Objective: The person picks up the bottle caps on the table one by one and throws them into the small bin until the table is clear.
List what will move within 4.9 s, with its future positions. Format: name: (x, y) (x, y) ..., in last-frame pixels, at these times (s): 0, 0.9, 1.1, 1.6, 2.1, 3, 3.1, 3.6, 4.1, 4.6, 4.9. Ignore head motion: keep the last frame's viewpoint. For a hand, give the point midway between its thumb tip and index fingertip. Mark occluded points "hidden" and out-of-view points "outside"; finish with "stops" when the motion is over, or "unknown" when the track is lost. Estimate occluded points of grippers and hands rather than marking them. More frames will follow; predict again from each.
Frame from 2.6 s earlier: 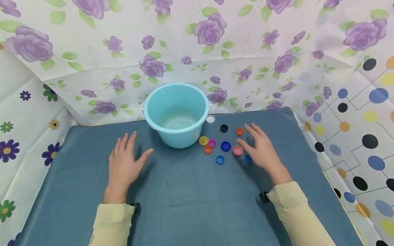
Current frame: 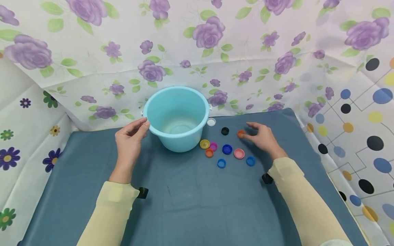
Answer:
orange bottle cap: (241, 134) (241, 134) (241, 134) (241, 134) (240, 134) (242, 131) (242, 129) (235, 119) (216, 102) (184, 98) (175, 103)
right hand: (240, 129) (239, 135) (239, 135) (238, 135) (238, 136) (239, 132) (238, 131) (233, 121) (216, 105) (189, 102) (179, 107)

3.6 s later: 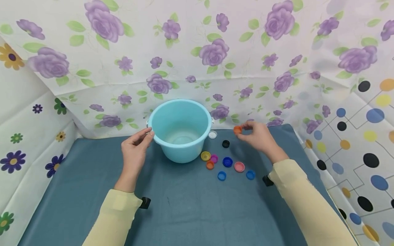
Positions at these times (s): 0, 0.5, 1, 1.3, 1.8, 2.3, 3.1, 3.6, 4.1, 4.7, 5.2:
orange bottle cap: (238, 130) (222, 113) (195, 110) (186, 114) (181, 119) (192, 141) stops
right hand: (234, 132) (219, 117) (193, 113) (184, 117) (179, 123) (179, 123) (179, 121) (192, 117) (211, 121) (233, 135) (245, 153)

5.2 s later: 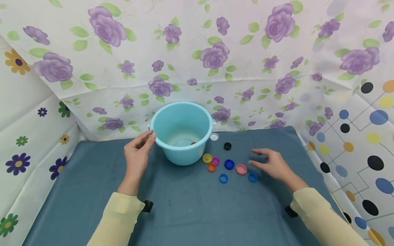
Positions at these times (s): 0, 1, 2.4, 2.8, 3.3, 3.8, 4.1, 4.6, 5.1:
light blue bottle cap: (253, 178) (253, 178) (251, 176) (249, 176) (250, 176) (251, 170) (249, 156) (234, 133) (217, 118)
right hand: (247, 156) (249, 175) (249, 176) (246, 177) (247, 177) (247, 169) (246, 156) (230, 135) (215, 121)

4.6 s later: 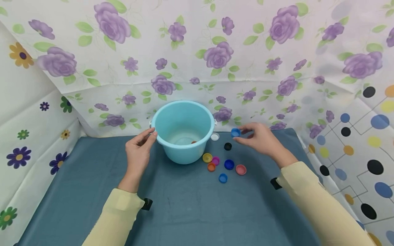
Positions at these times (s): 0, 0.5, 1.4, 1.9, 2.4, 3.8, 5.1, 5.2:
light blue bottle cap: (236, 133) (220, 117) (187, 117) (181, 121) (181, 124) (184, 141) stops
right hand: (232, 135) (217, 121) (184, 119) (179, 123) (180, 124) (193, 115) (225, 136) (225, 138)

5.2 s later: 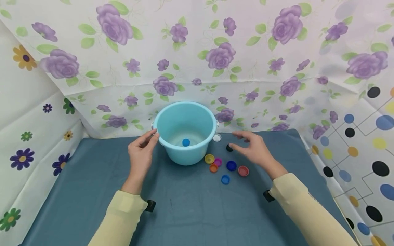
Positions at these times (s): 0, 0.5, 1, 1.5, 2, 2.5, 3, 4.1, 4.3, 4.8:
dark blue bottle cap: (231, 165) (231, 165) (231, 165) (231, 165) (232, 165) (231, 165) (232, 165) (235, 153) (237, 143) (227, 122)
right hand: (227, 140) (229, 154) (227, 160) (228, 163) (229, 164) (229, 166) (229, 166) (233, 153) (234, 144) (225, 124)

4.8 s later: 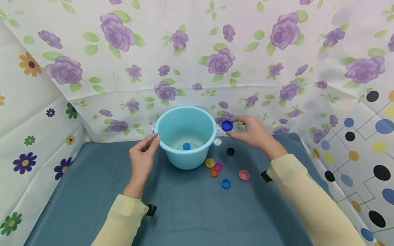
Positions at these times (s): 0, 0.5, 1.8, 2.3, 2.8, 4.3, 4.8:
dark blue bottle cap: (227, 126) (206, 121) (181, 131) hidden hidden hidden hidden
right hand: (225, 128) (205, 123) (180, 131) (180, 132) (181, 132) (234, 145) (239, 161)

